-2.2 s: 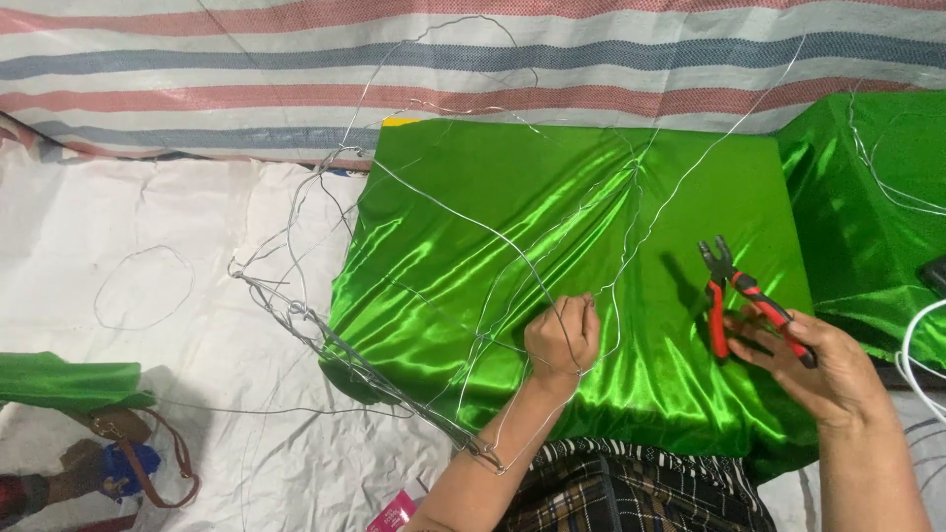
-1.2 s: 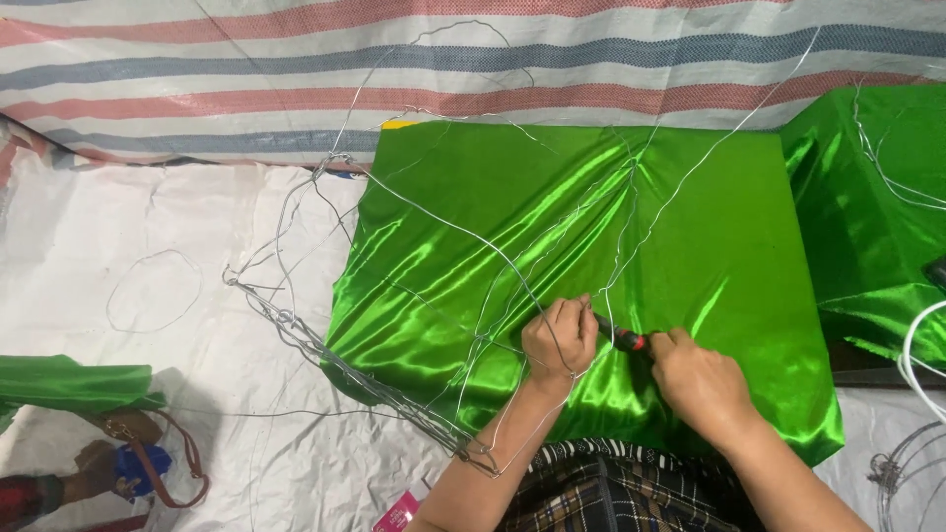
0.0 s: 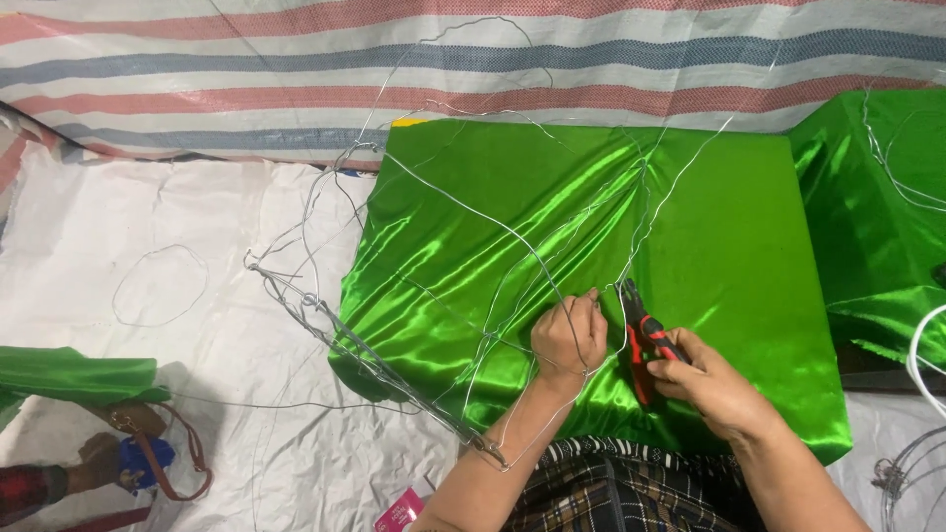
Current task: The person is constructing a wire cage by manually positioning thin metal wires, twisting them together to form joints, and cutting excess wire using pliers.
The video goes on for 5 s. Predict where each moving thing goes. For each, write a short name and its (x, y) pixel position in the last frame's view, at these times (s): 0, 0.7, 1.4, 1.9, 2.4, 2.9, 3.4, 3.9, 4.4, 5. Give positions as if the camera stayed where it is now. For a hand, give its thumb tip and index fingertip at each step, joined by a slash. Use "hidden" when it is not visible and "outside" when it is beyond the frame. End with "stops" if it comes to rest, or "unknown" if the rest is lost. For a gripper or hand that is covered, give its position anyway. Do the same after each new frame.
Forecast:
red and black pliers: (646, 334) (648, 327) (648, 329) (654, 316) (654, 324) (639, 320) (634, 322) (642, 320) (634, 339) (627, 339)
silver wire cage frame: (446, 281) (472, 288) (463, 282) (457, 284) (383, 297) (348, 297) (343, 300) (367, 288) (335, 293) (326, 300)
left hand: (594, 301)/(592, 304) (629, 447)/(649, 416) (546, 433)/(543, 390) (617, 296)/(622, 318) (583, 298)/(573, 320) (560, 295)/(562, 307) (552, 300)/(556, 307) (572, 304)/(563, 324) (554, 322)/(546, 338) (547, 322)/(538, 335)
right hand: (651, 366)/(652, 355) (653, 346)/(654, 343) (659, 357)/(658, 350) (667, 360)/(664, 342) (660, 361)/(665, 352) (638, 351)/(650, 346) (635, 354)/(649, 354) (636, 357)/(633, 335) (642, 377)/(628, 358) (635, 374)/(622, 348)

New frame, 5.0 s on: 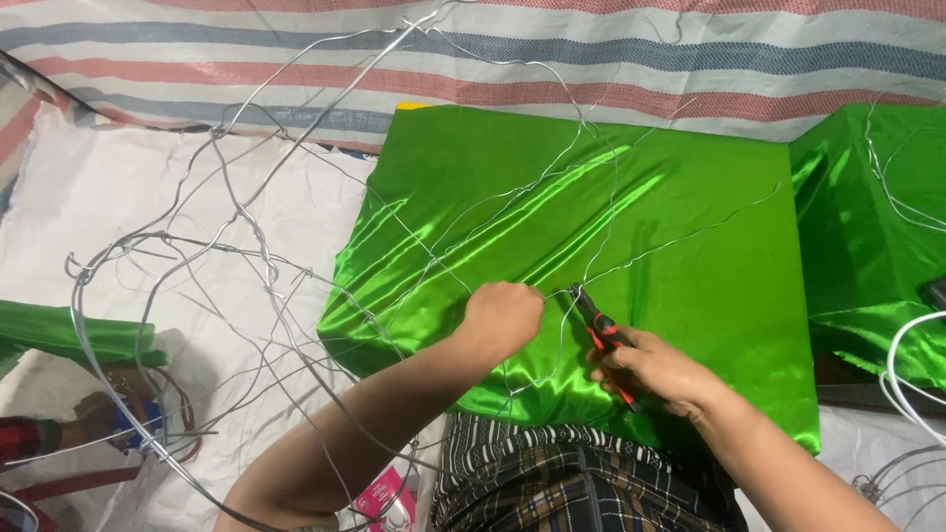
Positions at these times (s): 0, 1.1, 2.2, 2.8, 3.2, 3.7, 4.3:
silver wire cage frame: (310, 273) (331, 262) (354, 259) (357, 257) (353, 257) (321, 267) (306, 304)
left hand: (525, 311)/(516, 323) (538, 278)/(525, 301) (546, 286)/(516, 312) (540, 300)/(513, 322) (537, 290)/(513, 314) (544, 300)/(527, 315) (530, 324)/(522, 337)
right hand: (607, 366)/(599, 342) (602, 354)/(590, 343) (600, 363)/(590, 309) (597, 373)/(583, 332) (601, 378)/(576, 340) (611, 377)/(582, 356) (604, 370)/(589, 345)

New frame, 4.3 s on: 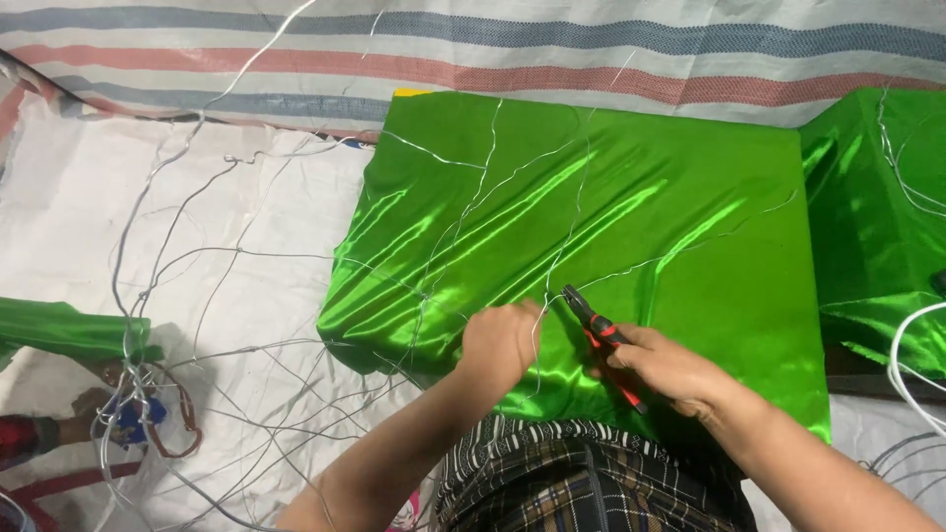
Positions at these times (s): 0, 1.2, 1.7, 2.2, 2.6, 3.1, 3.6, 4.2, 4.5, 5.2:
red and black pliers: (602, 332) (591, 346) (590, 347) (586, 353) (585, 349) (590, 362) (601, 346) (661, 350) (681, 355) (665, 347)
silver wire cage frame: (303, 303) (302, 301) (304, 300) (306, 309) (311, 312) (301, 310) (267, 305) (316, 304) (359, 304) (350, 302)
left hand: (534, 321)/(525, 334) (523, 325)/(513, 346) (523, 321)/(515, 346) (524, 322)/(516, 345) (534, 329)/(518, 346) (525, 343)/(513, 354) (500, 337)/(482, 356) (570, 314)/(540, 340) (581, 327)/(545, 357) (572, 325)/(534, 356)
right hand: (609, 367)/(593, 341) (605, 378)/(584, 352) (604, 379)/(590, 351) (592, 382)/(573, 351) (591, 384)/(580, 354) (605, 392)/(585, 368) (610, 381)/(583, 361) (671, 395)/(641, 340) (675, 397)/(652, 337) (655, 385)/(666, 313)

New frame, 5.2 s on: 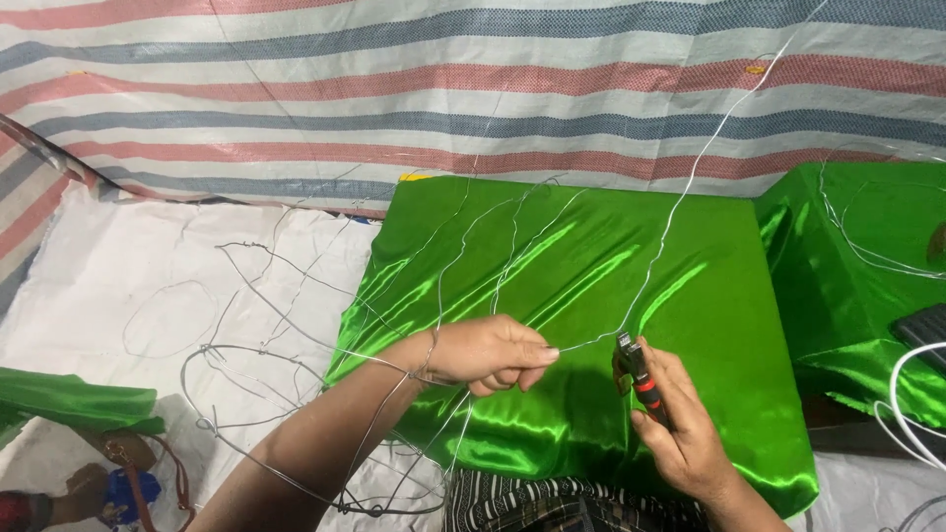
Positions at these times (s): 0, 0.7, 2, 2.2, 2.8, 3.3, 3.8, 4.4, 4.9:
red and black pliers: (640, 380) (635, 371) (619, 346) (621, 356) (616, 351) (639, 346) (674, 331) (683, 345) (666, 319)
silver wire cage frame: (362, 340) (358, 330) (369, 306) (369, 308) (365, 320) (367, 323) (363, 324) (368, 325) (374, 322)
left hand: (553, 357)/(521, 386) (555, 362)/(522, 390) (540, 353)/(508, 378) (539, 360)/(507, 383) (542, 339)/(511, 366) (539, 349)/(520, 374) (539, 363)/(518, 385) (535, 383)/(509, 403) (462, 349)/(478, 357)
right hand: (634, 415)/(639, 349) (633, 403)/(634, 343) (618, 385)/(615, 332) (620, 388)/(613, 336) (616, 380)/(610, 332) (639, 390)/(623, 344) (661, 369)/(653, 323) (663, 372)/(665, 314) (662, 345)/(655, 318)

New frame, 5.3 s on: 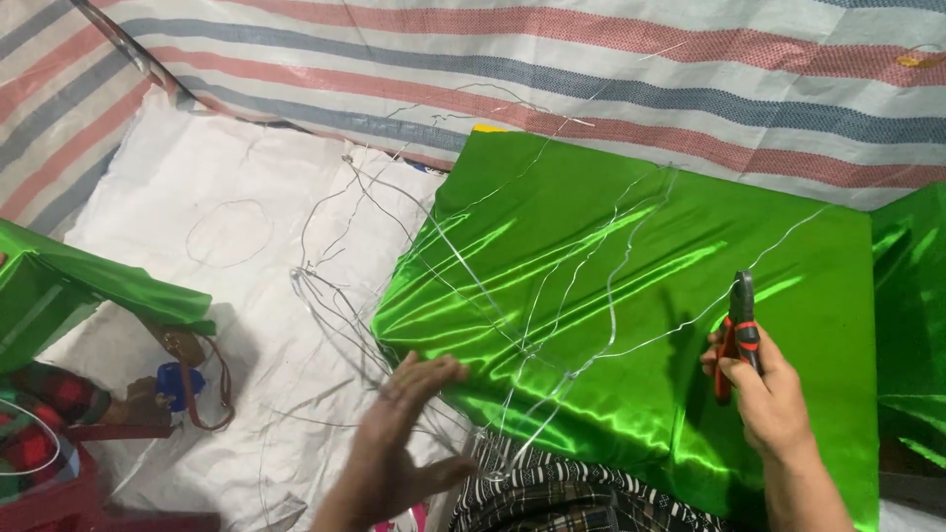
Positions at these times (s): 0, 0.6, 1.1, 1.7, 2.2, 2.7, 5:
red and black pliers: (739, 334) (742, 358) (719, 379) stops
silver wire cage frame: (473, 296) (534, 251) (552, 245) (568, 263) (579, 268) (568, 289) (541, 268)
left hand: (484, 464)/(469, 379) (523, 313)/(546, 321) (545, 317)/(557, 327) (597, 420)/(574, 382) (616, 438)/(585, 402) (583, 461)/(558, 423) (544, 403)/(531, 402)
right hand: (728, 362)/(721, 331) (742, 392)/(761, 347) (695, 380)/(717, 334) (720, 349)/(741, 313) (753, 317)/(750, 287) (739, 322)/(721, 292) (704, 204)/(708, 208)

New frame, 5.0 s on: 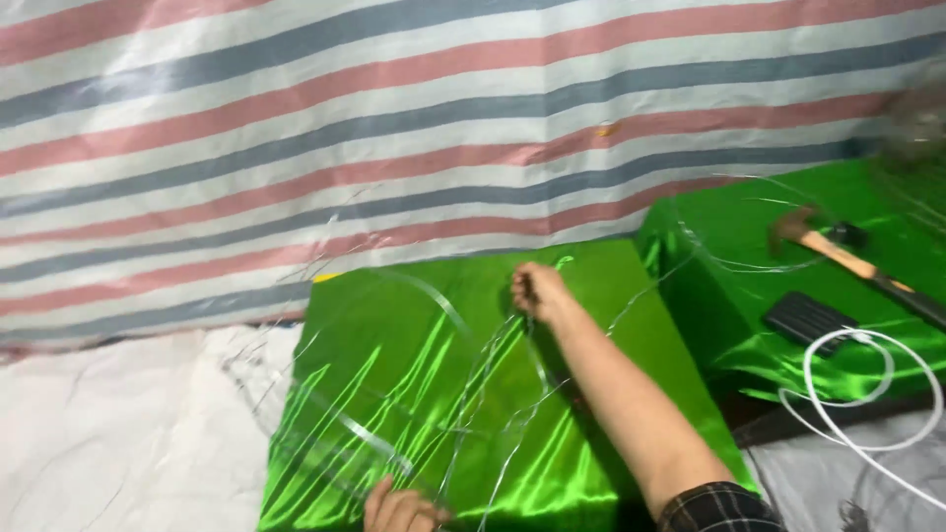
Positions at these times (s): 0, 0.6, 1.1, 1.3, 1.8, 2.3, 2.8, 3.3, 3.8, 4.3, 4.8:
silver wire cage frame: (406, 384) (406, 402) (403, 400) (401, 396) (323, 357) (347, 375) (312, 380) (299, 385) (347, 369) (368, 364) (384, 356)
left hand: (449, 517)/(443, 522) outside outside outside/(439, 523) (403, 460)/(385, 465) (415, 494)/(393, 483) (374, 464)/(363, 464) (381, 445)/(366, 452) (383, 459)/(386, 451) (293, 524)/(263, 510) (289, 502)/(278, 480)
right hand: (518, 272)/(520, 275) (514, 256)/(506, 251) (498, 228)/(489, 216) (488, 262)/(483, 256) (387, 203)/(375, 202) (489, 155)/(474, 146) (586, 147)/(568, 164) (514, 246)/(507, 236) (447, 385)/(440, 363) (489, 361)/(480, 368) (489, 360)/(488, 368)

